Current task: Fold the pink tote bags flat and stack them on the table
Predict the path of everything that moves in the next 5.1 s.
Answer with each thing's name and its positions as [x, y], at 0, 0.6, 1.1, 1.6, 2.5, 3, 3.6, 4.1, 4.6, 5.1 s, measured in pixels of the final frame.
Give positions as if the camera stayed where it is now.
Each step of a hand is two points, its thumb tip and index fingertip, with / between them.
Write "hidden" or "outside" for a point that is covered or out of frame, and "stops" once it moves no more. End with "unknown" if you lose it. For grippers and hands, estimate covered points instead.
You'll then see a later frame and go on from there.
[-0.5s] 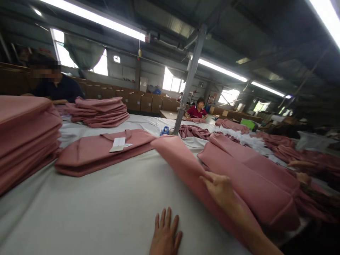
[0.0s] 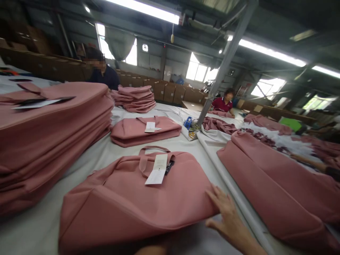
pink tote bag with paper tags: hidden hidden hidden outside outside hidden outside hidden [189, 243] hidden
right hand: [204, 217]/[206, 190] [203, 181]/[199, 183] [223, 208]/[219, 209] [242, 201]/[232, 204] [235, 223]/[237, 219] [232, 209]/[239, 208] [228, 207]/[233, 193] [231, 205]/[222, 196] [225, 209]/[217, 203] [221, 203]/[219, 191]

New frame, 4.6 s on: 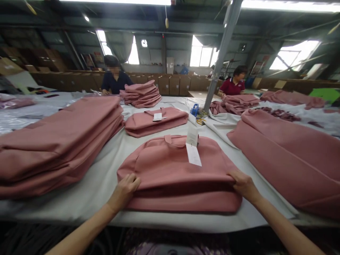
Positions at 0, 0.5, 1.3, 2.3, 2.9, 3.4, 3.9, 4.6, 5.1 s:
pink tote bag with paper tags: [180, 172] [178, 175] [171, 172] [188, 177] [189, 176] [185, 172] [171, 175] [182, 169] [175, 173]
left hand: [133, 182]/[138, 184] [170, 177]/[176, 163] [175, 194]/[185, 186] [142, 203]/[147, 199] [124, 189]/[127, 192] [135, 188]/[139, 187] [186, 201]/[186, 188] [217, 198]/[230, 190] [222, 202]/[225, 187]
right hand: [234, 181]/[226, 176] [229, 174]/[227, 164] [189, 208]/[181, 198] [151, 194]/[146, 177] [146, 197]/[141, 194] [146, 203]/[141, 195] [233, 210]/[228, 200] [228, 201]/[225, 190] [230, 204]/[228, 200]

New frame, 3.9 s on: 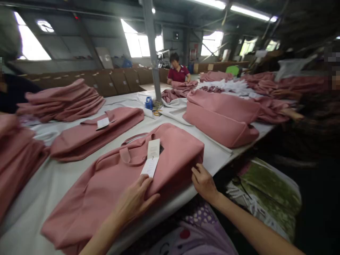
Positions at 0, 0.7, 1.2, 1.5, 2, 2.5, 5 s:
pink tote bag with paper tags: [133, 181] [144, 167] [137, 175] [138, 179] [148, 169] [147, 170] [144, 183]
left hand: [156, 194]/[154, 182] [184, 173]/[191, 161] [187, 174]/[188, 160] [188, 176]/[187, 162] [187, 169]/[187, 163] [127, 201]/[124, 179] [118, 248]/[119, 209]
right hand: [196, 174]/[191, 169] [193, 170]/[189, 163] [195, 171]/[193, 169] [203, 156]/[200, 163] [180, 152]/[179, 143] [179, 151]/[179, 142] [191, 180]/[181, 157]

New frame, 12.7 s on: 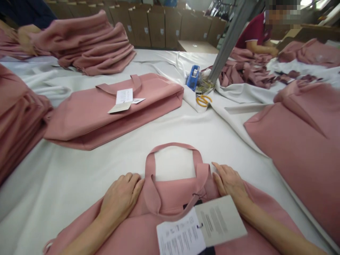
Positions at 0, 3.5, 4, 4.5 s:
pink tote bag with paper tags: [178, 227] [178, 237] [176, 233] [179, 237]
left hand: [141, 181]/[139, 185] [141, 223]/[139, 194] [103, 227]/[100, 201] [96, 233]/[94, 207]

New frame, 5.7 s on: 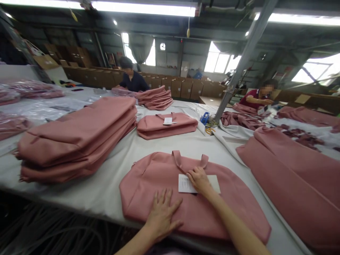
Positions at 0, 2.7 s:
pink tote bag with paper tags: [191, 195] [194, 183]
left hand: [180, 223]/[180, 198] [161, 154]/[158, 152]

